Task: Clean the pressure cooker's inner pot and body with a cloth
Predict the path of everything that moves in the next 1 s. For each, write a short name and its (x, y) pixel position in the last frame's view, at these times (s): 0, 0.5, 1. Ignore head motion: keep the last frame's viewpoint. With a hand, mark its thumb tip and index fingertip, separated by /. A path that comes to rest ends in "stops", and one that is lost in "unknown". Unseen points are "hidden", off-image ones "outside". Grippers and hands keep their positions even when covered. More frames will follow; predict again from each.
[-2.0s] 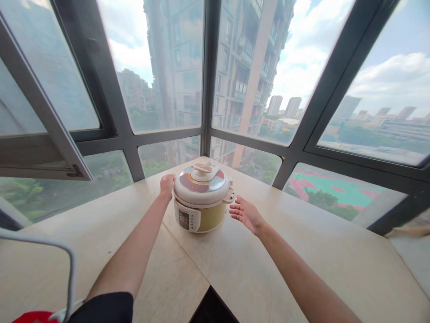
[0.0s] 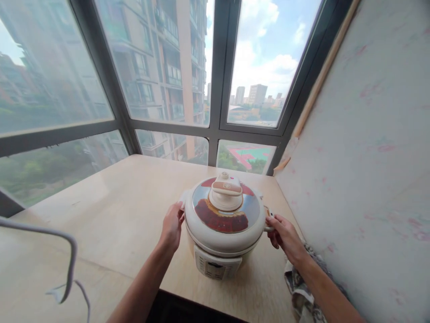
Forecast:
right hand: (266, 215)/(270, 226) (264, 216)/(262, 216) (265, 217)/(261, 217)

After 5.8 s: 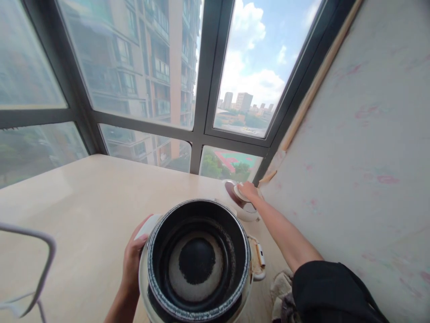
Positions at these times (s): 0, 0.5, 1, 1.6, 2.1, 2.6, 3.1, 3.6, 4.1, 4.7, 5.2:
cream and olive pressure cooker body: (198, 280) (196, 276) (197, 275) (197, 286) (187, 299) (135, 301) (133, 310) (135, 299) stops
white and steel cooker lid: (241, 200) (238, 203) (238, 204) (242, 210) stops
black and gold inner pot: (198, 258) (198, 258) (198, 258) (198, 258) (195, 253) (148, 247) (144, 250) (139, 255) (123, 265) (281, 288) (295, 299)
left hand: (148, 232)/(153, 217) (148, 233)/(152, 218) (147, 232)/(153, 218) (149, 233)/(156, 218) (146, 233)/(148, 224) (102, 226)/(105, 216) (81, 243)/(95, 231) (63, 243)/(93, 240) outside/(40, 241) unknown
right hand: (237, 186)/(243, 186) (238, 189)/(244, 189) (234, 195)/(240, 192) (242, 202)/(238, 203) (252, 234)/(243, 231) (206, 230)/(200, 230) (195, 234)/(194, 218) (192, 235)/(189, 216) (195, 226)/(185, 203) (343, 261)/(319, 213) (344, 308)/(331, 270)

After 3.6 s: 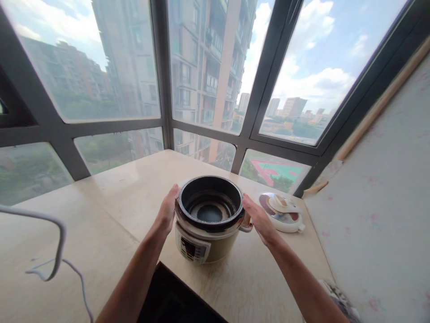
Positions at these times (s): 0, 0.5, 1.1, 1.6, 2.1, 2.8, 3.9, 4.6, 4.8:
black and gold inner pot: (210, 203) (212, 196) (307, 205) (326, 268) (291, 274) (283, 274) (278, 272) (281, 276) (282, 279)
white and grey patterned cloth: (339, 301) (339, 301) (339, 301) (339, 301) (339, 301) (339, 301) outside (338, 292) (290, 270)
left hand: (181, 183)/(188, 189) (173, 175)/(180, 176) (263, 206)/(251, 169) (286, 261)/(275, 225) (262, 268)/(252, 238) (257, 270)/(244, 242) (254, 262)/(248, 246) stops
right hand: (243, 199)/(237, 194) (250, 188)/(240, 179) (363, 217)/(353, 193) (382, 292)/(377, 269) (332, 291)/(331, 270) (343, 297)/(330, 276) outside/(338, 320) (322, 276)/(317, 258) (282, 252)/(282, 238)

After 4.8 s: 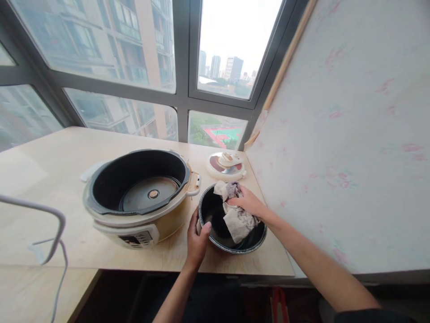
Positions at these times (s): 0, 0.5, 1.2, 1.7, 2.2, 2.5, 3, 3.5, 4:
white and grey patterned cloth: (235, 211) (214, 229) (260, 248) (239, 206) (217, 234) (232, 241) (226, 224) (229, 238) (245, 211)
left hand: (207, 220)/(203, 206) (193, 219)/(206, 209) (208, 215)/(203, 195) (207, 217)/(205, 194) (204, 204)/(207, 197) (206, 209)/(207, 197) (207, 212)/(207, 197) stops
right hand: (228, 201)/(228, 189) (212, 231)/(205, 210) (258, 243)/(238, 242) (246, 198)/(230, 188) (217, 217)/(204, 210) (233, 239)/(218, 227) (222, 212)/(220, 202) (216, 244)/(209, 230) (237, 220)/(234, 226)

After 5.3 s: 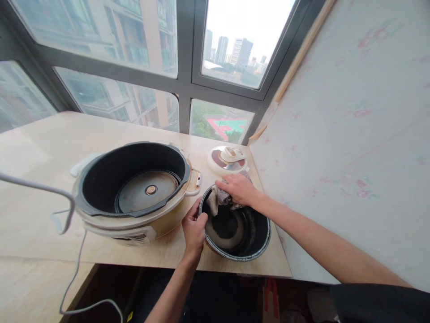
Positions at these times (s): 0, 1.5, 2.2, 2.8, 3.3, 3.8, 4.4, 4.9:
white and grey patterned cloth: (225, 195) (209, 225) (245, 223) (235, 238) (247, 217) (234, 234) (280, 234) outside
right hand: (230, 191)/(218, 183) (206, 212)/(201, 194) (237, 207)/(233, 198) (222, 239)/(210, 230) (235, 221)/(229, 219) (223, 235)/(210, 227) (288, 232)/(303, 219) (318, 317)/(334, 287)

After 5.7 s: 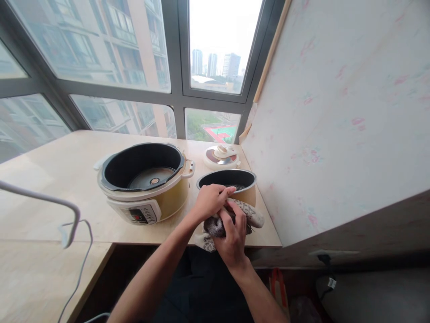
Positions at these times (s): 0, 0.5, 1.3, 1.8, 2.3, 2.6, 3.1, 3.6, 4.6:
black and gold inner pot: (228, 194) (221, 195) (224, 204) (228, 199) (223, 207) (223, 208) (222, 211) (222, 211) (219, 204)
white and grey patterned cloth: (230, 224) (251, 213) (265, 217) (247, 238) (262, 221) (265, 206) (255, 225) (256, 232) (239, 238)
left hand: (234, 188)/(224, 204) (218, 186)/(204, 200) (205, 193)/(200, 210) (227, 203)/(230, 212) (202, 195)/(200, 209) (197, 197)/(195, 210) (196, 197)/(194, 209) (204, 203)/(195, 208) (224, 196)/(226, 206)
right hand: (217, 220)/(217, 208) (252, 199)/(255, 182) (255, 202)/(258, 192) (243, 217)/(244, 204) (259, 200)/(258, 187) (255, 186)/(254, 184) (252, 212)/(258, 198) (253, 215)/(247, 190) (243, 217)/(243, 196)

